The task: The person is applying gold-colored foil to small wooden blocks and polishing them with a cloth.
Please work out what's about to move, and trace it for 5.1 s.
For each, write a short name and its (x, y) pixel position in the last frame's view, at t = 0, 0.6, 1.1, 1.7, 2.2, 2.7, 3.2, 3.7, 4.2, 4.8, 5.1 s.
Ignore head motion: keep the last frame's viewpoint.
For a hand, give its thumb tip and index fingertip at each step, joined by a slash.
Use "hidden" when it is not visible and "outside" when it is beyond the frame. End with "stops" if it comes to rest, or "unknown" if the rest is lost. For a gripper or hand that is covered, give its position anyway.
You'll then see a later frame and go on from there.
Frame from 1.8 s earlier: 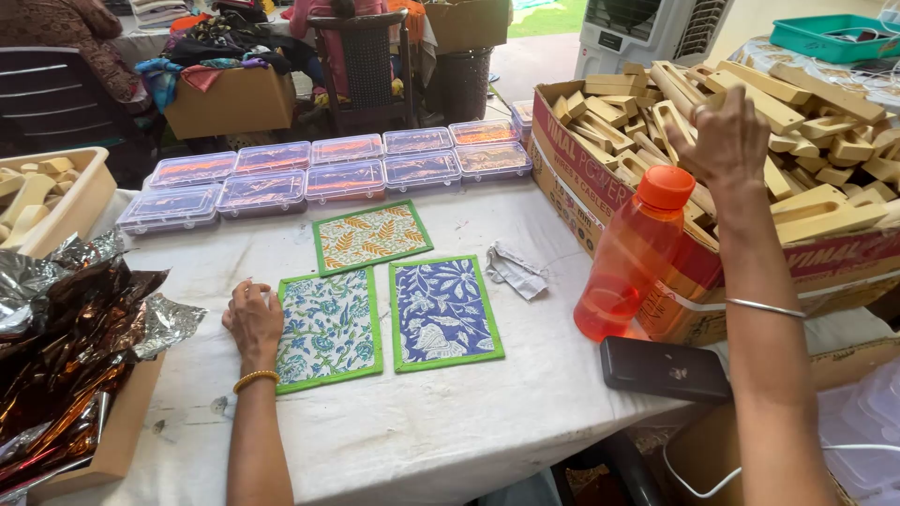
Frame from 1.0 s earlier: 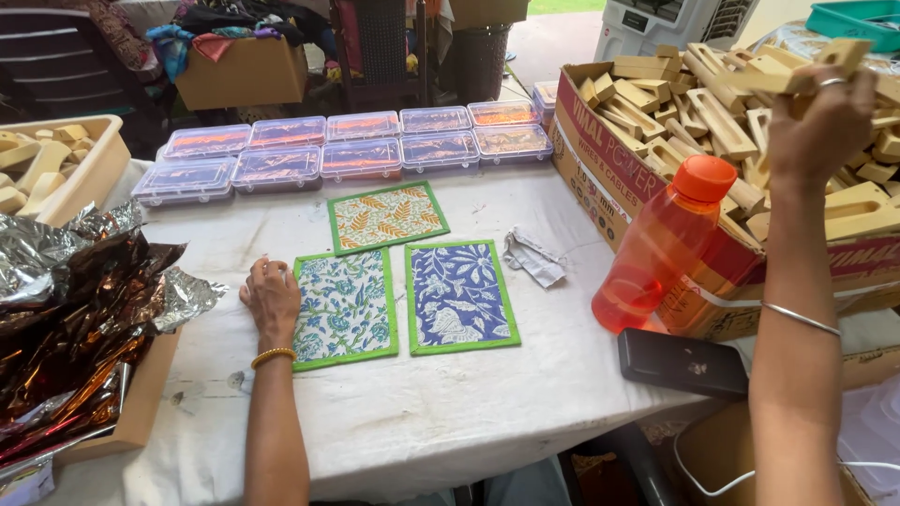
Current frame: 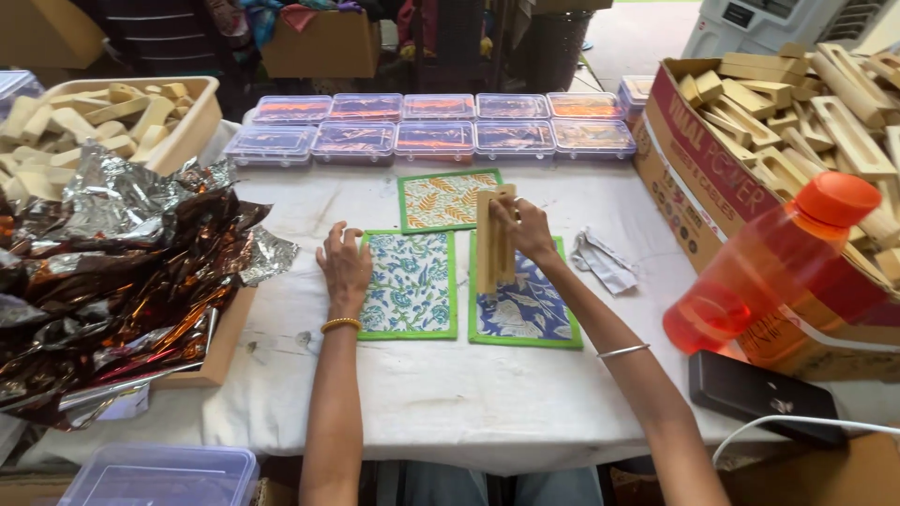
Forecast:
slotted wooden block: (487, 243) (456, 245) (453, 241) (453, 236) (479, 231) (489, 235) (494, 238) stops
slotted wooden block: (505, 233) (522, 233) (582, 213) stops
small white cloth: (605, 261) (605, 261) (576, 241) (482, 235) (526, 218) (503, 232) (488, 248) (526, 230) (489, 251) (481, 249) (506, 240)
left hand: (369, 247)/(360, 235) (468, 277)/(444, 247) (448, 273)/(433, 241) (446, 264)/(428, 241) (461, 256)/(452, 235) (470, 260)/(464, 238) (468, 264)/(462, 242) (473, 264)/(463, 241) (468, 261)/(467, 239) (472, 266)/(457, 239) (477, 270)/(466, 241)
right hand: (495, 208)/(499, 203) (551, 227)/(568, 226) (552, 244)/(591, 233) (485, 248)/(482, 239) (534, 226)/(521, 210) (517, 242)/(512, 233) (498, 252)/(491, 243) (530, 231)/(528, 226) (494, 250)/(488, 244) (483, 256)/(474, 245) (512, 234)/(506, 225)

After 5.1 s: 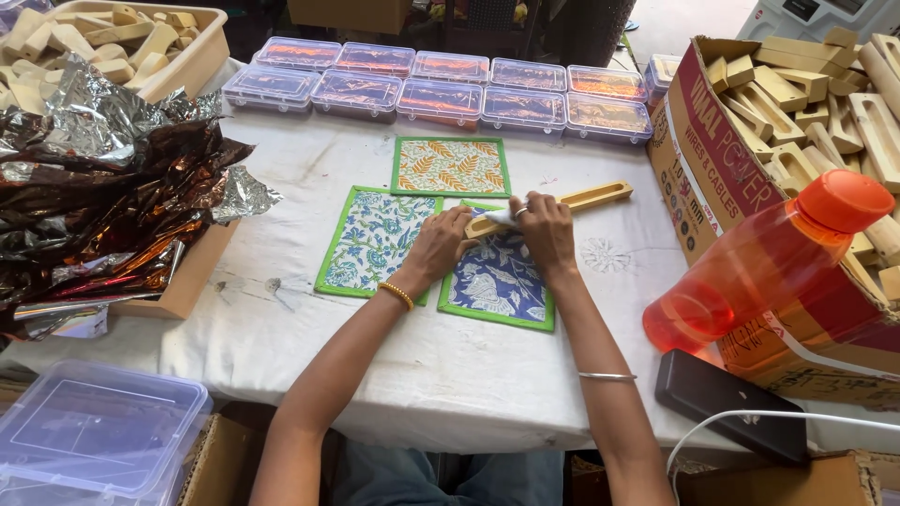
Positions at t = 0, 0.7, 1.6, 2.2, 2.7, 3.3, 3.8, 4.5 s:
slotted wooden block: (501, 221) (498, 223) (515, 224) stops
small white cloth: (509, 216) (509, 215) (502, 218) (501, 217) (499, 217) (503, 220) (534, 209) (505, 216)
right hand: (519, 212)/(514, 201) (517, 212)/(513, 209) (496, 229)/(487, 221) (496, 232)/(488, 222) (493, 230)/(486, 222) (501, 228)/(494, 220) (528, 215)/(523, 207) (501, 228)/(494, 220)

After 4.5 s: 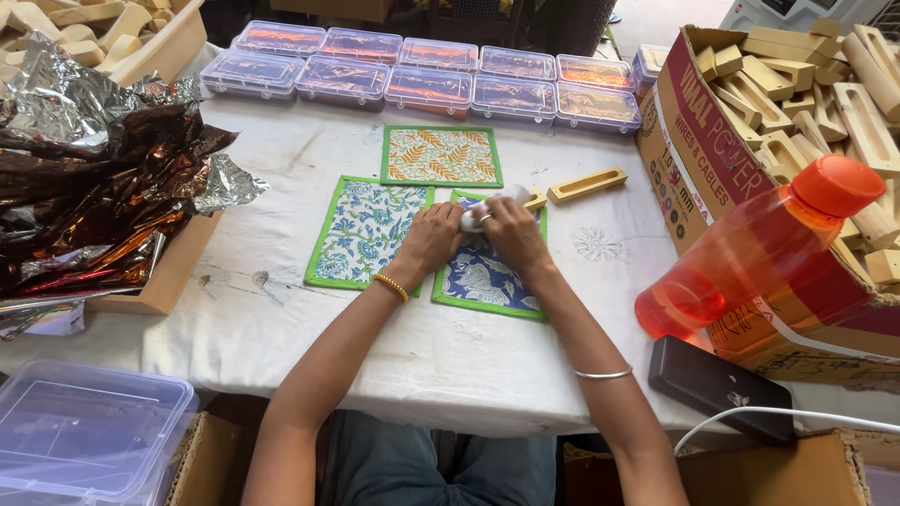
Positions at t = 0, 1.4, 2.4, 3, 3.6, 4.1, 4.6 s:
small white cloth: (494, 205) (518, 199) (504, 203) (506, 205) (502, 202) (499, 204) (492, 207)
right hand: (489, 217)/(482, 209) (516, 206)/(507, 197) (503, 207)/(497, 201) (509, 207)/(501, 199) (497, 215)/(490, 204) (494, 215)/(489, 205) (493, 216)/(486, 210)

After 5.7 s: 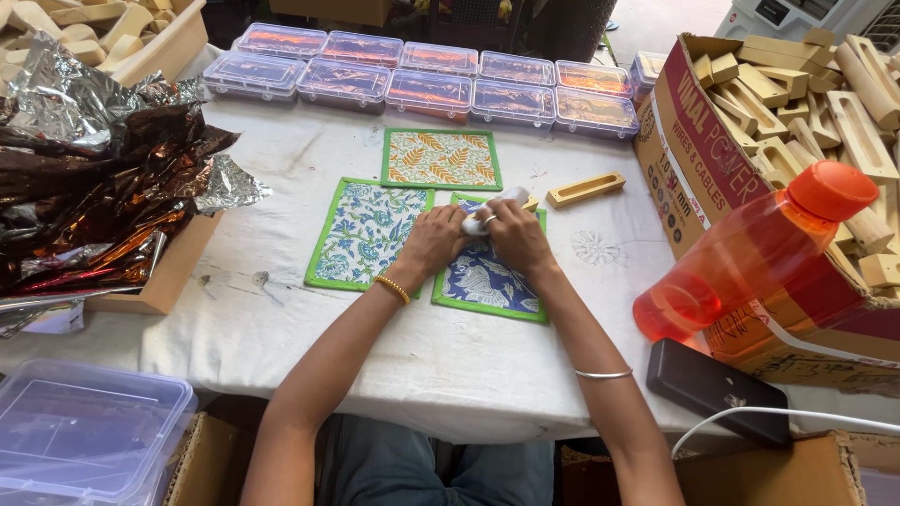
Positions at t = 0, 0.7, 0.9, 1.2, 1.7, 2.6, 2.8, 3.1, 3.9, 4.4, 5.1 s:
right hand: (490, 219)/(484, 211) (480, 225)/(473, 215) (496, 215)/(492, 208) (482, 221)/(477, 214) (488, 221)/(482, 213) (498, 207)/(499, 200) (502, 207)/(503, 198) (495, 212)/(490, 200) (502, 211)/(506, 197) stops

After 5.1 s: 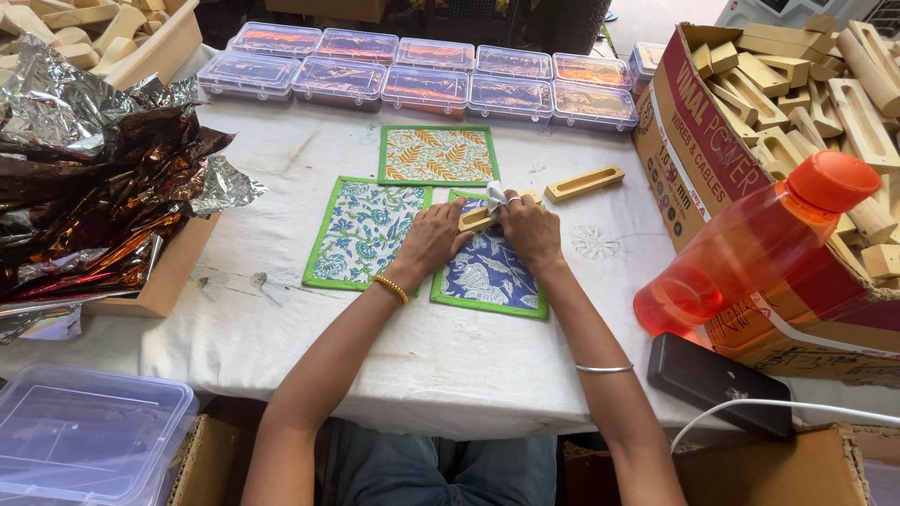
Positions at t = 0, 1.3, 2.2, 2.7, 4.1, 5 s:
small white cloth: (499, 195) (478, 209) (476, 207) (489, 199) (510, 196) (493, 209)
right hand: (498, 207)/(507, 195) (481, 217)/(489, 199) (480, 217)/(489, 199) (491, 207)/(500, 200) (520, 198)/(524, 188) (496, 213)/(492, 207)

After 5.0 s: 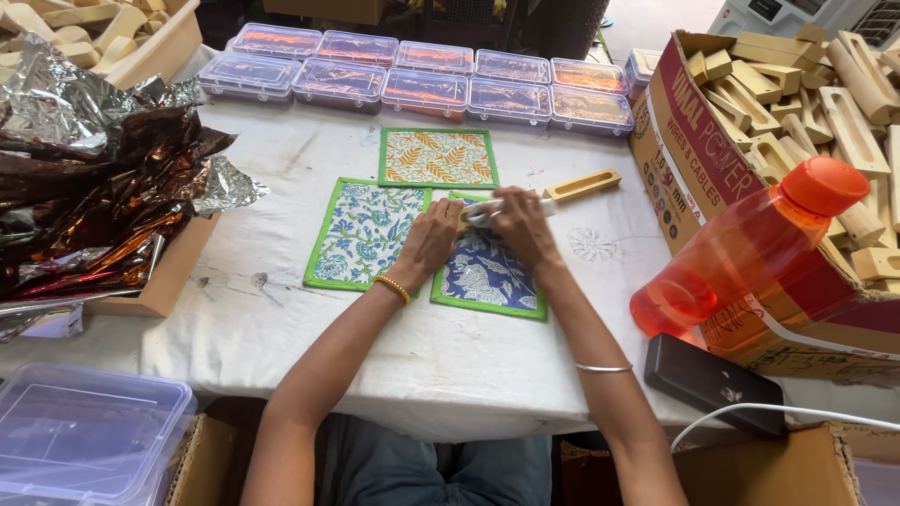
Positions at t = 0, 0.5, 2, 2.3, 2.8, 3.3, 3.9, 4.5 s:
right hand: (497, 213)/(492, 207) (498, 218)/(493, 209) (518, 205)/(509, 198) (483, 221)/(476, 214) (483, 223)/(474, 214) (482, 223)/(475, 213) (493, 216)/(484, 208) (513, 207)/(504, 199)

